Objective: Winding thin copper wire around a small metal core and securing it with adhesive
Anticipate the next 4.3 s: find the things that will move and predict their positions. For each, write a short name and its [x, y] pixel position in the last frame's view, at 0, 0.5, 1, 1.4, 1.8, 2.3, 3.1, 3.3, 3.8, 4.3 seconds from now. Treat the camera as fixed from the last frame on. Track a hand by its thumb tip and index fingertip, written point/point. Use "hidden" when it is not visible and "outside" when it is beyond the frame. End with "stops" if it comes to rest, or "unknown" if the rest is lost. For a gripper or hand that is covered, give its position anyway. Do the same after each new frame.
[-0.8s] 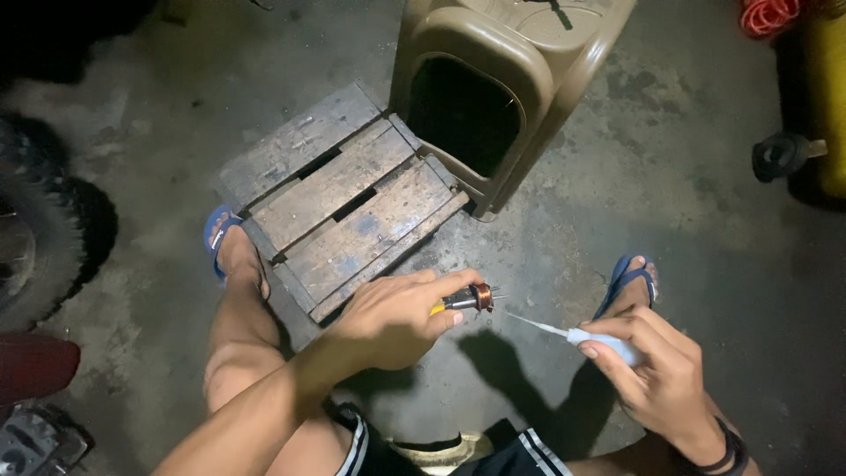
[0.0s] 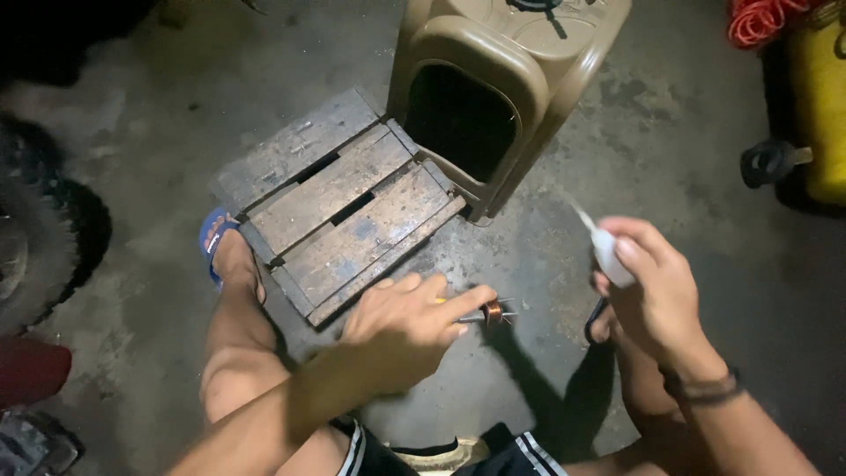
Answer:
small white glue bottle: [609, 254] [422, 169] [384, 176] [375, 159] stops
yellow-handled pliers: [463, 316] [456, 319] [457, 333] [451, 328] [449, 327] [464, 346] [471, 354] [469, 353] [472, 354] [473, 325]
small core wound with copper wire: [494, 313] [497, 327] [491, 340] [486, 338] [483, 338] [498, 351] [503, 355] [501, 354] [507, 358] [513, 321]
left hand: [467, 314]/[484, 294] [442, 313]/[487, 316] [472, 338]/[480, 335] [466, 329]/[470, 329] [460, 329]/[478, 322] [459, 355]/[495, 337] [491, 370]/[484, 333] [456, 357]/[453, 346] [446, 363]/[456, 340] [462, 325]/[467, 311]
right hand: [616, 245]/[597, 234] [418, 176]/[419, 157] [383, 180]/[384, 170] [374, 168]/[378, 151] [388, 158]/[392, 119] [505, 305]/[477, 308] [517, 319]/[509, 324] [519, 318]/[509, 322] [520, 318]/[511, 321] [525, 313]/[510, 322]

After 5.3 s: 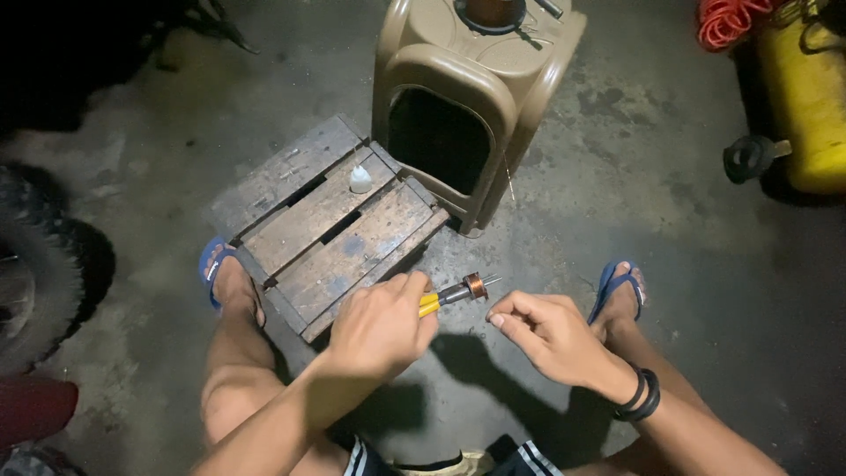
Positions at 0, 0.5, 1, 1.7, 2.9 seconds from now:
yellow-handled pliers: [440, 299] [441, 295] [439, 306] [445, 312] [460, 342]
small core wound with copper wire: [475, 286] [472, 283] [475, 297] [476, 302] [502, 340]
left hand: [430, 319]/[422, 299] [421, 305]/[419, 297] [434, 323]/[413, 312] [444, 328]/[421, 318] [445, 328]/[424, 347]
right hand: [498, 317]/[493, 326] [497, 326]/[496, 328] [499, 334]/[500, 334] [511, 321]/[510, 319] [523, 313]/[514, 313]

